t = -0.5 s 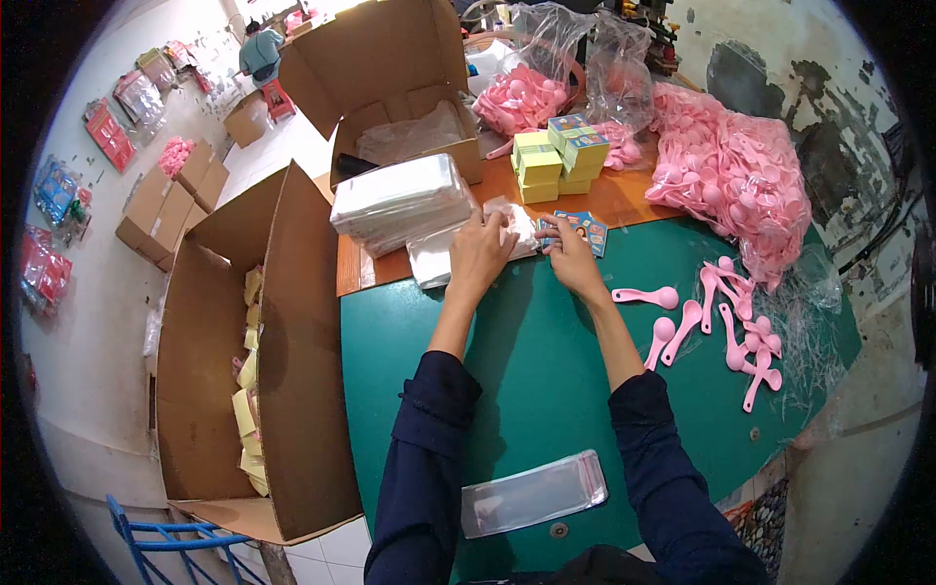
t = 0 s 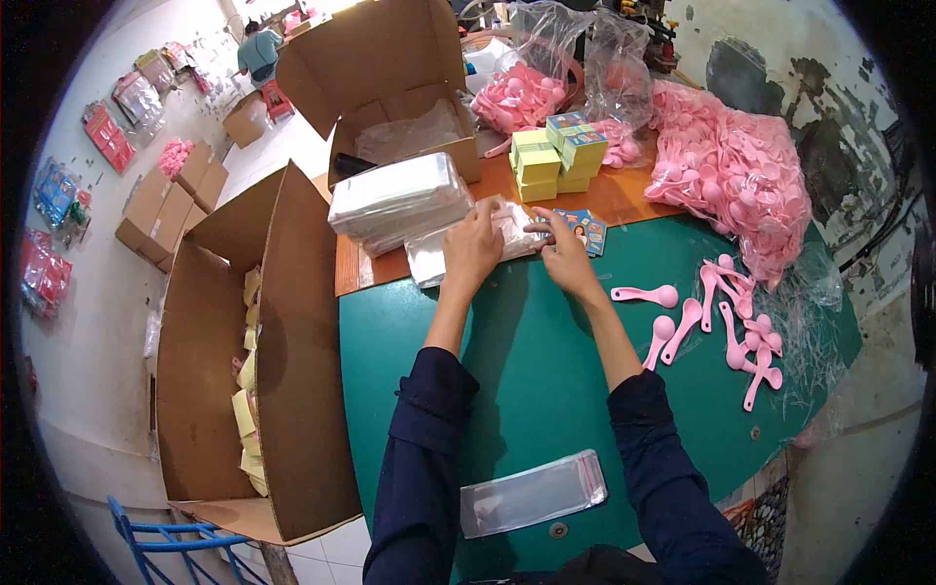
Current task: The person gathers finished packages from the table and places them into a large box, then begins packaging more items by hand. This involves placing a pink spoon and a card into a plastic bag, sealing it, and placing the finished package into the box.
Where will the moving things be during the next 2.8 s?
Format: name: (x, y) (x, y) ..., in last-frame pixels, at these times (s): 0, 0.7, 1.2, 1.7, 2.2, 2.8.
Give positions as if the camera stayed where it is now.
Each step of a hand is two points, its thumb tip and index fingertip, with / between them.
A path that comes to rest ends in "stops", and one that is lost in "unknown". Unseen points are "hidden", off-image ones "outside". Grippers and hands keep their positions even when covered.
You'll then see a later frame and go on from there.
left hand: (498, 228)/(495, 216) (518, 239)/(501, 229) (504, 225)/(492, 222) (502, 225)/(490, 224) (495, 223)/(486, 218) (513, 231)/(499, 226)
right hand: (545, 250)/(534, 212) (557, 255)/(543, 237) (556, 253)/(542, 233) (551, 252)/(537, 227) (547, 253)/(532, 223) (543, 257)/(525, 227)

